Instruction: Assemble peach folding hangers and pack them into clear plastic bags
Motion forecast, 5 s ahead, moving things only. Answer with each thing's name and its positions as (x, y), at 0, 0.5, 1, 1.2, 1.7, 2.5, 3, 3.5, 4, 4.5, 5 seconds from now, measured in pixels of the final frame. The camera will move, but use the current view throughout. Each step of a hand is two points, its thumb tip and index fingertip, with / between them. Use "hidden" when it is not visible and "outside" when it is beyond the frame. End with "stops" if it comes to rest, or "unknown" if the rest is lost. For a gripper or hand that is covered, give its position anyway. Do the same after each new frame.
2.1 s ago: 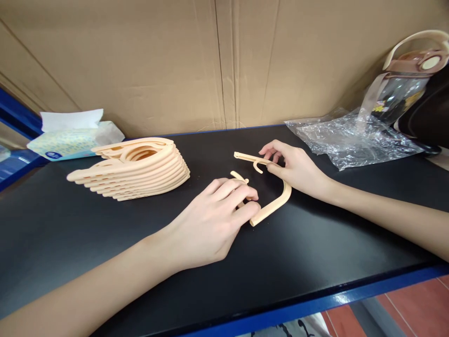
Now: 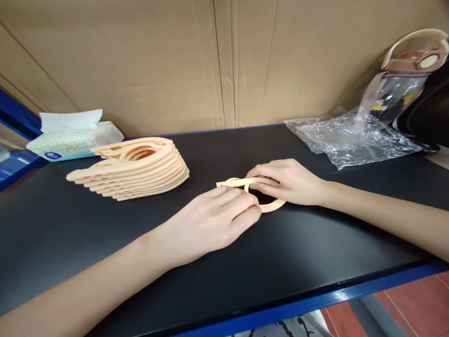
peach folding hanger body: (258, 198) (254, 194) (251, 201) (249, 203) (233, 204) (227, 202) (229, 203) (230, 204) (235, 207) (231, 204) (231, 206)
peach hanger hook piece: (231, 180) (231, 180) (231, 180) (231, 180) (231, 180) (231, 180) (231, 180) (247, 178) (251, 188) (248, 184) (253, 181)
left hand: (248, 212)/(254, 211) (237, 192)/(225, 202) (237, 192)/(231, 184) (235, 193)/(233, 184) (229, 196)/(229, 184) (221, 186)/(227, 176) (224, 186)/(231, 177) (225, 186)/(234, 178) (234, 191)/(246, 183) (229, 187)/(234, 179) (227, 190)/(235, 184)
right hand: (253, 185)/(249, 184) (257, 181)/(245, 174) (254, 194)/(242, 183) (255, 196)/(251, 192) (256, 202)/(253, 202) (251, 204)/(257, 204) (255, 176)/(246, 173) (250, 180)/(243, 179) (249, 196)/(238, 194) (252, 183)/(248, 183) (250, 184)/(245, 180)

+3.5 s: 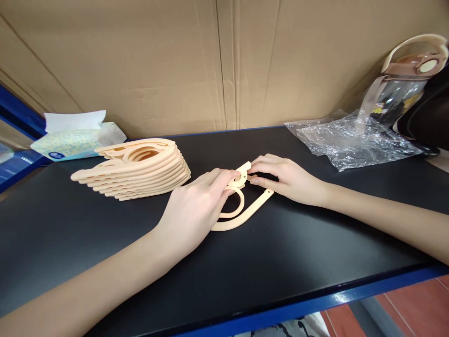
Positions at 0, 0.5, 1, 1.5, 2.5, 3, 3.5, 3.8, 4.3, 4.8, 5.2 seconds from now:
peach hanger hook piece: (248, 180) (252, 189) (249, 185) (254, 183) (259, 185) (258, 186) (258, 186) (260, 188) (261, 186) (262, 192) (264, 193)
left hand: (227, 187)/(235, 179) (236, 192)/(247, 184) (231, 188)/(235, 181) (228, 191)/(236, 185) (227, 195)/(241, 185) (228, 194)/(242, 185) (228, 195)/(242, 187) (228, 190)/(239, 184) (230, 189)/(237, 184) stops
right hand: (251, 181)/(245, 181) (250, 198)/(240, 195) (253, 185)/(249, 184) (251, 186)/(247, 182) (252, 188)/(250, 186) (252, 189)/(250, 187) (251, 189)/(249, 186) (252, 191)/(250, 191) (252, 191)/(256, 188) (252, 194)/(254, 195) (260, 169)/(261, 171)

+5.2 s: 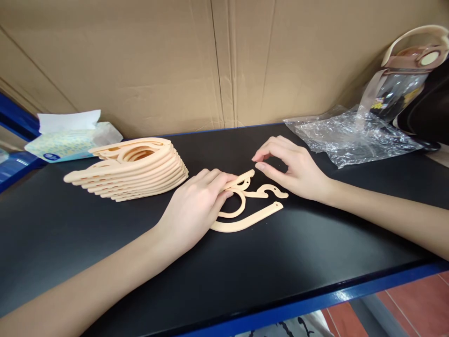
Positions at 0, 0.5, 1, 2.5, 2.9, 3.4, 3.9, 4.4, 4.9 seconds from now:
peach folding hanger body: (232, 205) (224, 200) (220, 197) (226, 197) (230, 206) (230, 197) stops
peach hanger hook piece: (262, 192) (251, 192) (269, 178) (257, 174) (250, 180) (250, 181) (252, 178) (254, 179) (262, 180)
left hand: (230, 189)/(236, 184) (220, 186)/(228, 180) (207, 185)/(223, 180) (242, 200)/(237, 203) (250, 215)/(241, 210) (243, 203)/(237, 206) (243, 198)/(237, 203) (240, 197)/(236, 200) (241, 197)/(237, 198)
right hand: (258, 167)/(258, 170) (252, 189)/(248, 190) (264, 183)/(262, 177) (263, 177)/(252, 181) (252, 183)/(251, 188) (253, 183)/(247, 189) (253, 181)/(249, 187) (254, 180)/(256, 189) (250, 188)/(258, 191)

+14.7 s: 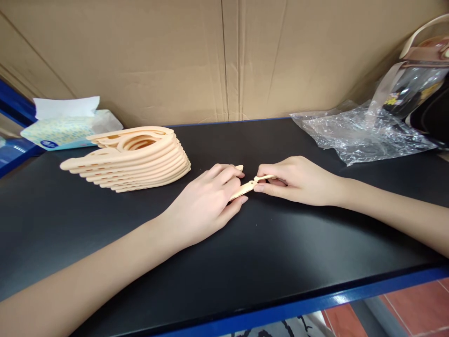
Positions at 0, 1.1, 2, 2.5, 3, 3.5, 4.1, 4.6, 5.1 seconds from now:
right hand: (254, 189)/(264, 189) (256, 185)/(271, 188) (259, 187)/(273, 188) (263, 183)/(272, 188) stops

